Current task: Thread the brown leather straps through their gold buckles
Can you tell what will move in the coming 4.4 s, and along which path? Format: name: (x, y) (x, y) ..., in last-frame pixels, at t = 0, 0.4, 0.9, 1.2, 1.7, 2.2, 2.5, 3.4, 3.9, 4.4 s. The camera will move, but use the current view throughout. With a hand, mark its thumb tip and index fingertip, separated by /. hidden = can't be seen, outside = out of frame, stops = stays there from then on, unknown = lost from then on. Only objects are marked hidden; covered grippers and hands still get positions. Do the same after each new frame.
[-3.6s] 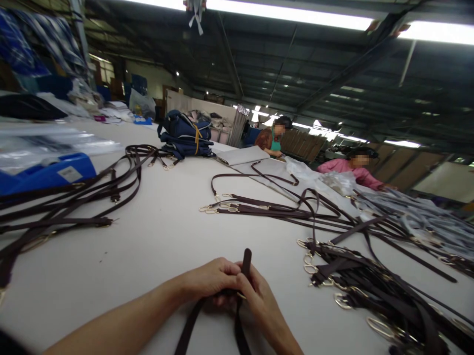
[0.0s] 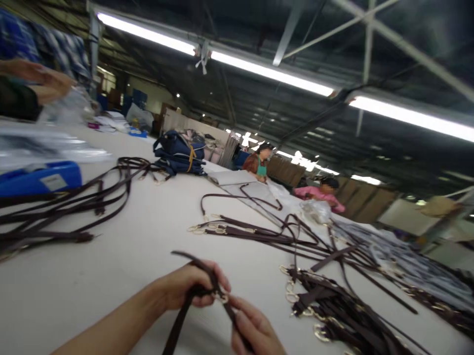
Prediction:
long brown leather strap: (234, 320) (228, 350) outside outside (211, 350) (212, 346) (218, 348) (245, 349) (244, 347) (228, 349)
short brown strap with gold buckle: (184, 310) (175, 344) (174, 341) (172, 339) (177, 326) (176, 326) (170, 330) (170, 321) (167, 297) (163, 315)
left hand: (210, 296)/(223, 291) (210, 325)/(227, 310) (215, 312)/(227, 311) (219, 312)/(223, 303) (218, 296)/(220, 281) (220, 302)/(220, 285) (220, 304)/(222, 285) (216, 287)/(207, 282) (211, 266)/(204, 267) (218, 280)/(217, 279)
right hand: (233, 314)/(217, 301) (237, 285)/(233, 279) (241, 283)/(235, 265) (242, 289)/(230, 283) (234, 296)/(225, 296) (238, 278)/(225, 273) (236, 278)/(218, 272) (226, 285)/(221, 279) (221, 298)/(214, 282) (215, 299)/(216, 280)

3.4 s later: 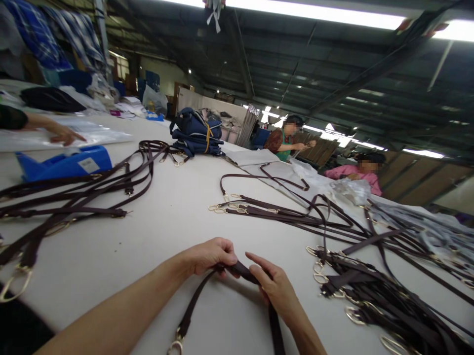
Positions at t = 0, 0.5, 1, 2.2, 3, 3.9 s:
long brown leather strap: (274, 320) (272, 319) (256, 320) (237, 315) (242, 318) (249, 318)
short brown strap with gold buckle: (200, 288) (195, 268) (193, 282) (201, 273) (199, 268) (197, 271)
left hand: (242, 263)/(233, 257) (236, 243)/(228, 243) (244, 256)/(242, 255) (241, 264)/(246, 260) (243, 265)/(245, 258) (239, 271)/(244, 262)
right hand: (252, 262)/(245, 254) (247, 273)/(239, 257) (241, 273)/(241, 255) (257, 264)/(246, 273) (261, 256)/(244, 269) (252, 256)/(233, 258)

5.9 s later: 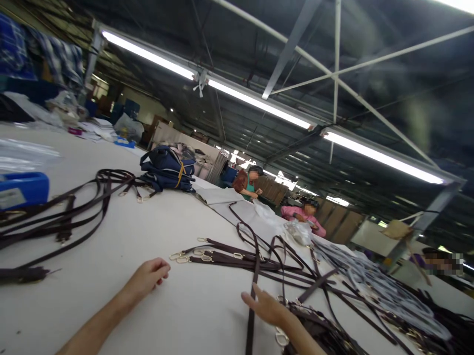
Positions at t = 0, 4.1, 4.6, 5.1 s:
left hand: (172, 266)/(167, 272) (174, 265)/(176, 268) (192, 281)/(189, 290) outside

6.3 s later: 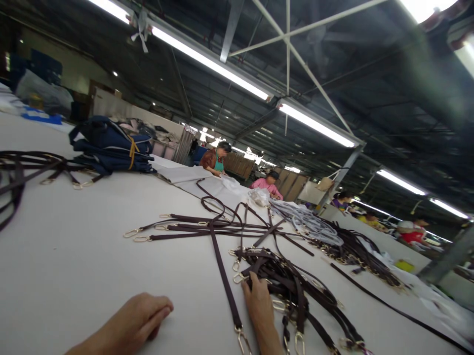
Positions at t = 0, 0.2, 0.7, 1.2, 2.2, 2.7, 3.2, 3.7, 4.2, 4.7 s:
long brown leather strap: hidden hidden hidden (179, 309) outside outside outside (188, 341) (188, 334) (189, 324)
short brown strap with gold buckle: (256, 271) (254, 277) (131, 326) (108, 313) (118, 319) (116, 318) (128, 306) (133, 283) (148, 277) (125, 298)
left hand: (175, 307)/(160, 331) (174, 308)/(162, 330) (162, 277)/(164, 290) (151, 261)/(157, 264) (148, 274)/(153, 263) (147, 267)/(147, 261) (142, 265)/(142, 256) (128, 254)/(113, 231) (136, 280)/(149, 262) (167, 293)/(176, 286)

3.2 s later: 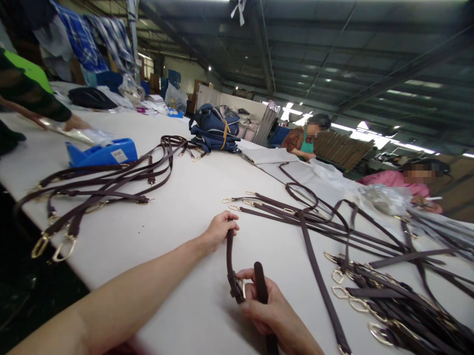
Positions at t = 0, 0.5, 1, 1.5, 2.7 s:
long brown leather strap: (267, 320) (282, 314) (285, 309) (284, 300) (278, 344)
short brown strap with gold buckle: (230, 252) (232, 236) (243, 237) (227, 245) (223, 246)
left hand: (236, 225)/(236, 218) (227, 213)/(217, 192) (232, 236)/(241, 226) (261, 260)/(267, 257) (267, 257)/(268, 263)
right hand: (241, 306)/(237, 281) (258, 270)/(261, 276) (278, 267)/(267, 273) (283, 259)/(266, 272) (265, 273)/(253, 279)

